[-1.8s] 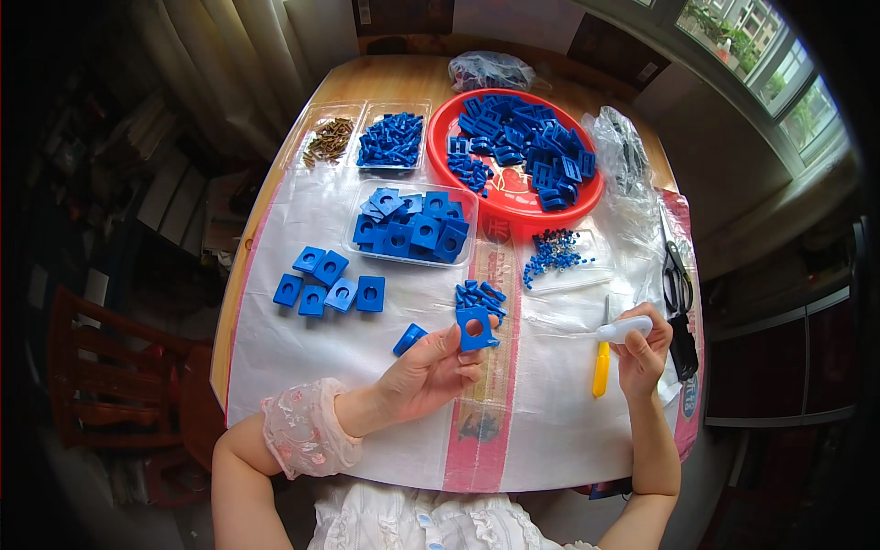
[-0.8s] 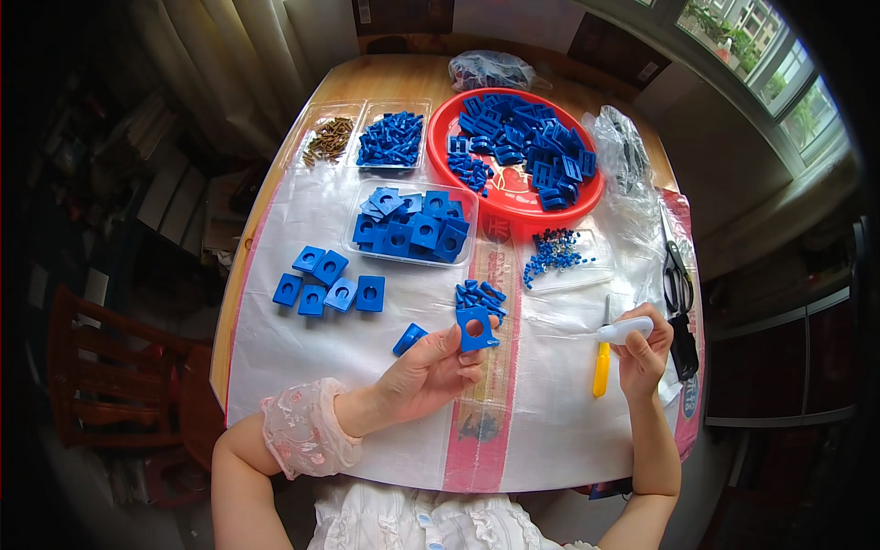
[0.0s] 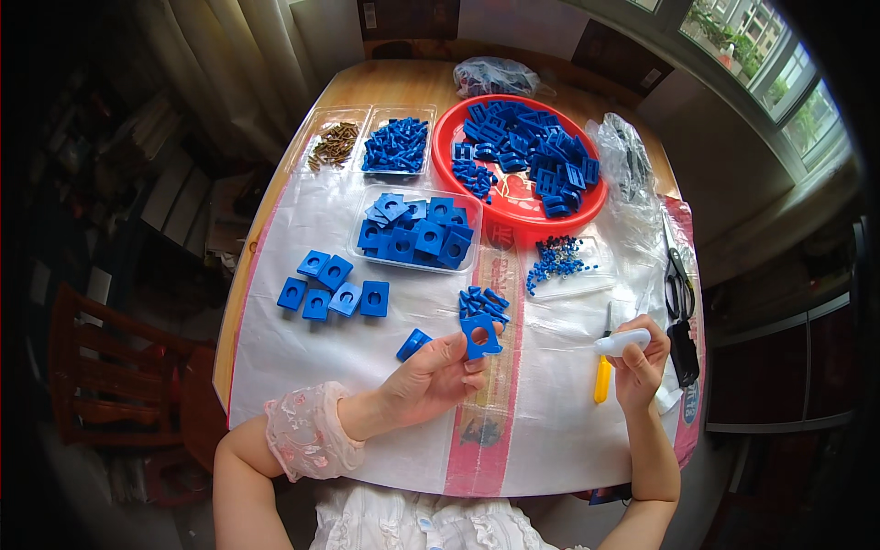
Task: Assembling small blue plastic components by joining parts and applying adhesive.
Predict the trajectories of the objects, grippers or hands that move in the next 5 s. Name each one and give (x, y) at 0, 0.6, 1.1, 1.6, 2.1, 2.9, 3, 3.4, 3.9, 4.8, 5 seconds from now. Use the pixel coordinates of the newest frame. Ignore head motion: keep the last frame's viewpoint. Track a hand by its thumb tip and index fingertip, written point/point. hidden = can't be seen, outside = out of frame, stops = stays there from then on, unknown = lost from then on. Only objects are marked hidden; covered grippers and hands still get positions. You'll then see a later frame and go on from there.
small white glue bottle: (623, 342) (613, 345) (613, 345) (614, 345) (615, 344) (669, 309) (678, 306) (691, 293) (671, 269) (645, 266) (644, 265)
right hand: (629, 347)/(620, 340) (620, 349)/(613, 342) (619, 348)/(611, 342) (620, 349)/(613, 342) (621, 349)/(614, 341) (668, 313)/(665, 304) (677, 309)/(676, 300) (682, 288)/(687, 280) (657, 261)/(666, 260) (630, 268)/(645, 256) (632, 270)/(650, 255)

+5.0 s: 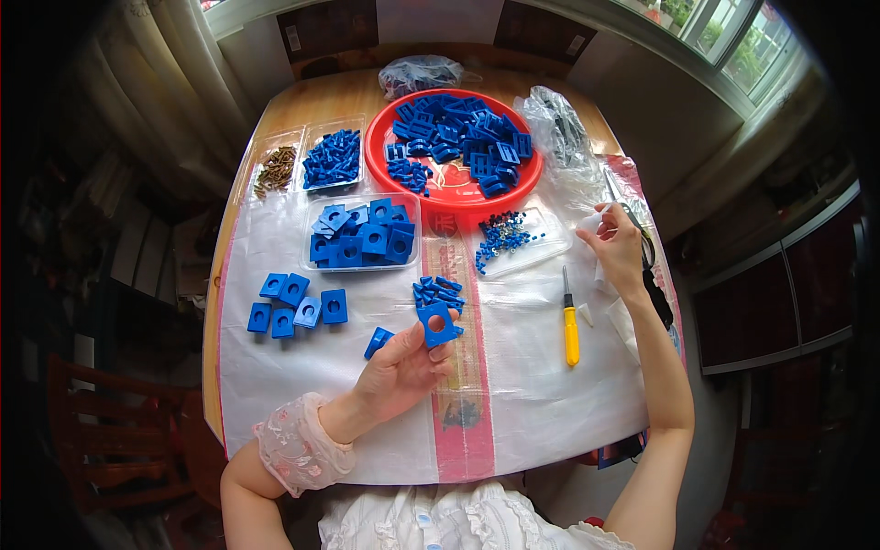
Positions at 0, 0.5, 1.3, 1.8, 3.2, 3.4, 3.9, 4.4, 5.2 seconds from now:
blue square plate with round hole: (437, 324) (439, 325) (437, 332) (441, 336) (501, 299) (498, 303) (491, 302) (489, 296) (479, 299)
blue slotted plastic base: (378, 342) (378, 342) (378, 342) (378, 342) (378, 342) (378, 342) (387, 339) (422, 318) (411, 315)
left hand: (416, 321)/(448, 319) (418, 322)/(451, 319) (414, 328)/(452, 327) (419, 332)/(453, 330) (368, 362)/(357, 350) (376, 358)/(356, 344) (389, 349)/(373, 339) (410, 309)/(436, 303) (446, 293)/(449, 310)
right hand: (582, 232)/(598, 214) (608, 231)/(630, 216) (445, 370)/(432, 304) (441, 368)/(428, 312) (504, 337)/(484, 267) (500, 341)/(480, 271) (492, 340)/(473, 273) (487, 329)/(476, 266) (476, 331)/(468, 273)

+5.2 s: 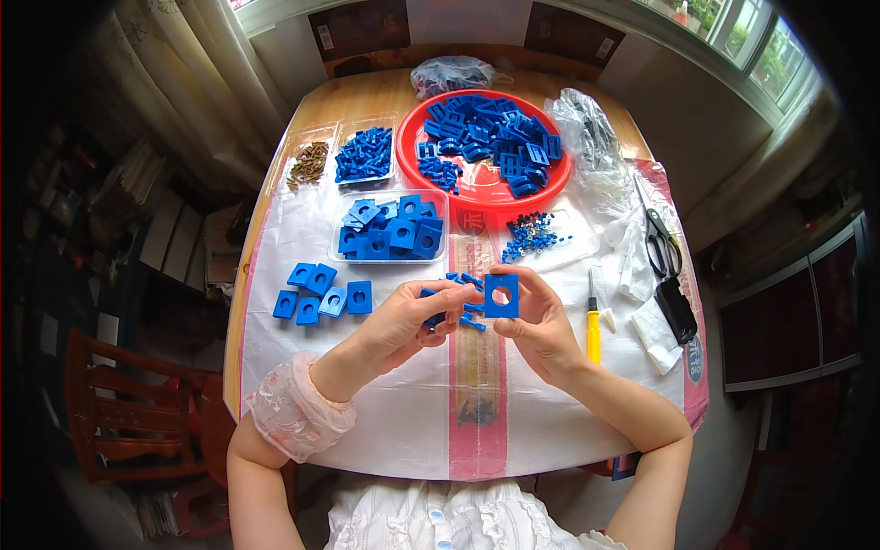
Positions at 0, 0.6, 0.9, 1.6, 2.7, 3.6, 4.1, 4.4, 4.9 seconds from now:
blue square plate with round hole: (500, 296) (501, 295) (505, 292) (493, 293) (518, 342) (525, 317) (508, 318) (507, 317) (498, 319)
blue slotted plastic base: (433, 308) (444, 308) (448, 308) (436, 314) (478, 337) (480, 345) (466, 350) (463, 348) (454, 337)
left hand: (468, 288)/(471, 305) (481, 289)/(480, 307) (485, 288)/(486, 305) (457, 278)/(480, 295) (511, 335)/(532, 338) (466, 306)/(506, 320) (452, 329)/(486, 323) (447, 325)/(487, 321) (437, 322)/(471, 312)
right hand: (496, 328)/(492, 270) (496, 326)/(493, 270) (500, 323)/(498, 267) (495, 324)/(499, 273) (539, 357)/(529, 324) (532, 338)/(535, 300) (521, 340)/(519, 300) (518, 340)/(518, 300) (509, 340)/(509, 305)

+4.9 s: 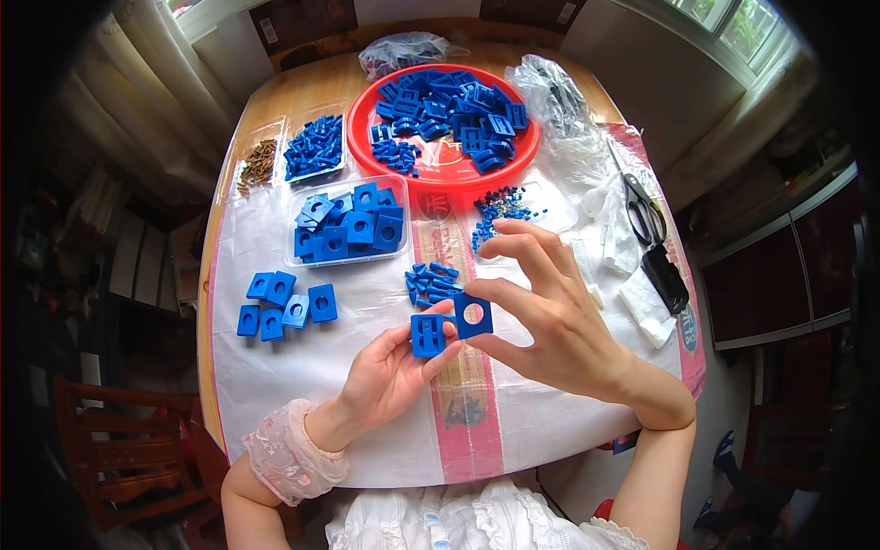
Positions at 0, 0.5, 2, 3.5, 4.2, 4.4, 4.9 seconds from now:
blue square plate with round hole: (473, 315) (454, 332) (459, 325) (446, 339) stops
left hand: (407, 321)/(444, 305) (407, 313)/(441, 300) (425, 325)/(457, 319) (429, 329)/(460, 321) stops
right hand: (488, 336)/(484, 298) (471, 354)/(456, 310) (475, 347)/(462, 307) (469, 363)/(453, 323) unknown

